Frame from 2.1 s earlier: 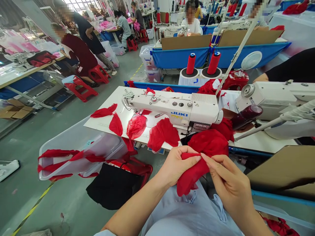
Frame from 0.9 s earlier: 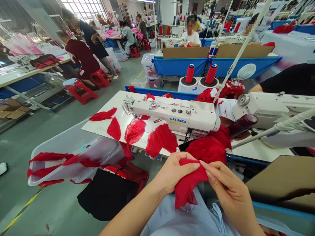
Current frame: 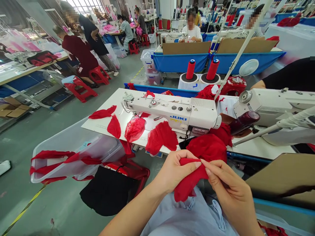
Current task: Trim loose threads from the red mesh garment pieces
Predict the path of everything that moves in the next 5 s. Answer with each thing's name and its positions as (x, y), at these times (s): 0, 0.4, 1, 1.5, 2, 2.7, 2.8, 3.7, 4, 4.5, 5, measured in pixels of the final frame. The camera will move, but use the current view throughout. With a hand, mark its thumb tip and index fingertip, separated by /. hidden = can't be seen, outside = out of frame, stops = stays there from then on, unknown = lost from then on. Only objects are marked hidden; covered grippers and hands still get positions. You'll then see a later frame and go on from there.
red mesh garment piece: (190, 179) (189, 180) (187, 178) (187, 177) (187, 178) (187, 178) (188, 178) (189, 177) (187, 181) (201, 170) (193, 178)
left hand: (203, 162)/(198, 164) (203, 162)/(197, 163) (202, 163)/(197, 161) (200, 160)/(196, 160) (200, 163)/(196, 163) (203, 165)/(201, 163) (203, 164)/(201, 164) (200, 164)/(196, 164) (205, 169)/(199, 166) (200, 167)/(193, 169) (203, 166)/(199, 162)
right hand: (208, 172)/(200, 161) (207, 171)/(201, 162) (204, 162)/(203, 166) (214, 173)/(200, 158) (208, 171)/(197, 160) (208, 168)/(200, 160) (208, 168)/(200, 159) (210, 164)/(205, 161) (204, 164)/(203, 164) (218, 159)/(218, 165) (215, 162)/(215, 166)

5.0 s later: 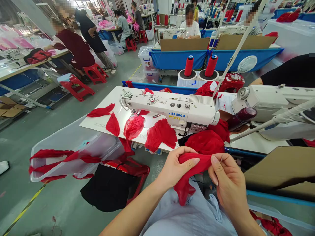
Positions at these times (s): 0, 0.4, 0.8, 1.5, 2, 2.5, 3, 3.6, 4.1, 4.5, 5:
red mesh garment piece: (191, 172) (190, 175) (189, 178) (187, 178) (188, 183) (187, 183) (185, 181) (186, 181) (185, 181) (184, 181) (183, 184)
left hand: (201, 160)/(197, 156) (200, 157)/(196, 157) (202, 156)/(196, 158) (202, 157)/(196, 161) (204, 158)/(197, 161) (204, 159)/(198, 162) (205, 159)/(198, 163) (204, 158)/(198, 162) (202, 157)/(195, 159) (203, 158)/(196, 162) (200, 161)/(195, 163)
right hand: (213, 156)/(212, 160) (216, 165)/(206, 152) (212, 167)/(198, 154) (209, 166)/(197, 157) (211, 168)/(199, 158) (209, 167)/(199, 159) (209, 168)/(198, 159) (211, 168)/(198, 157) (207, 165)/(200, 157) (210, 169)/(197, 159) (204, 168)/(199, 160)

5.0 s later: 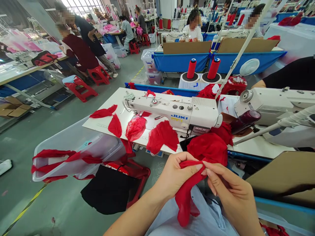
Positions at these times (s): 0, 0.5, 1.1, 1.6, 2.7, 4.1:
red mesh garment piece: (187, 188) (187, 183) (200, 172) (200, 173) (196, 176) (193, 179)
right hand: (208, 172)/(203, 164) (207, 169)/(202, 160) (211, 163)/(211, 171) (209, 162)/(208, 168) (206, 163)/(205, 170) (216, 171)/(204, 160)

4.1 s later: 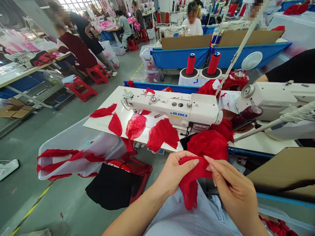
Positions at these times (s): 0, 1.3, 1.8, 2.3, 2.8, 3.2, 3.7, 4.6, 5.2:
red mesh garment piece: (192, 177) (189, 174) (190, 171) (190, 176) (191, 178) (189, 177) (189, 178) (196, 176) (197, 165)
left hand: (202, 160)/(200, 161) (202, 157)/(198, 159) (204, 160)/(200, 161) (203, 160)/(198, 161) (206, 164)/(201, 165) (205, 162)/(199, 163) (204, 163)/(199, 164) (209, 167)/(201, 170) (199, 161)/(197, 162)
right hand: (215, 168)/(203, 157) (210, 166)/(199, 158) (209, 168)/(199, 159) (215, 170)/(203, 160) (214, 172)/(202, 162) (215, 172)/(201, 161) (210, 171)/(200, 162) (212, 163)/(212, 165) (215, 166)/(205, 161)

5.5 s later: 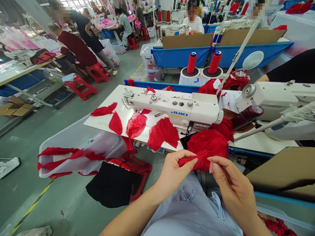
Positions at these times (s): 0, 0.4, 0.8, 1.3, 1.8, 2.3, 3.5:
red mesh garment piece: (199, 163) (201, 165) (199, 177) (186, 189) (205, 176) (202, 176) (211, 170)
left hand: (199, 160)/(200, 161) (202, 166)/(197, 158) (198, 161)/(195, 164) (211, 169)/(204, 161) (199, 160)/(198, 160) (204, 156)/(199, 161) (204, 159)/(199, 161)
right hand: (214, 166)/(208, 160) (211, 159)/(210, 161) (216, 156)/(214, 158) (199, 177)/(197, 162) (222, 164)/(217, 164) (214, 164)/(210, 161) unknown

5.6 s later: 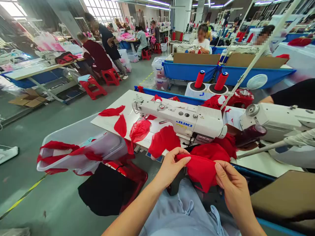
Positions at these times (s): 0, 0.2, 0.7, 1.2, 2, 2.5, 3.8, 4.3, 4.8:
red mesh garment piece: (202, 170) (204, 170) (207, 173) (207, 175) (199, 180) (201, 183) (203, 186) (206, 188) (205, 179)
left hand: (192, 158)/(189, 157) (199, 157)/(194, 159) (210, 166)/(203, 164) (209, 166)/(203, 165) (209, 166)/(206, 166) (213, 165)/(206, 167) (214, 170)/(208, 171) (218, 178)/(211, 182) (210, 185)/(214, 186)
right hand: (216, 165)/(213, 170) (219, 167)/(215, 170) (225, 167)/(221, 172) unknown

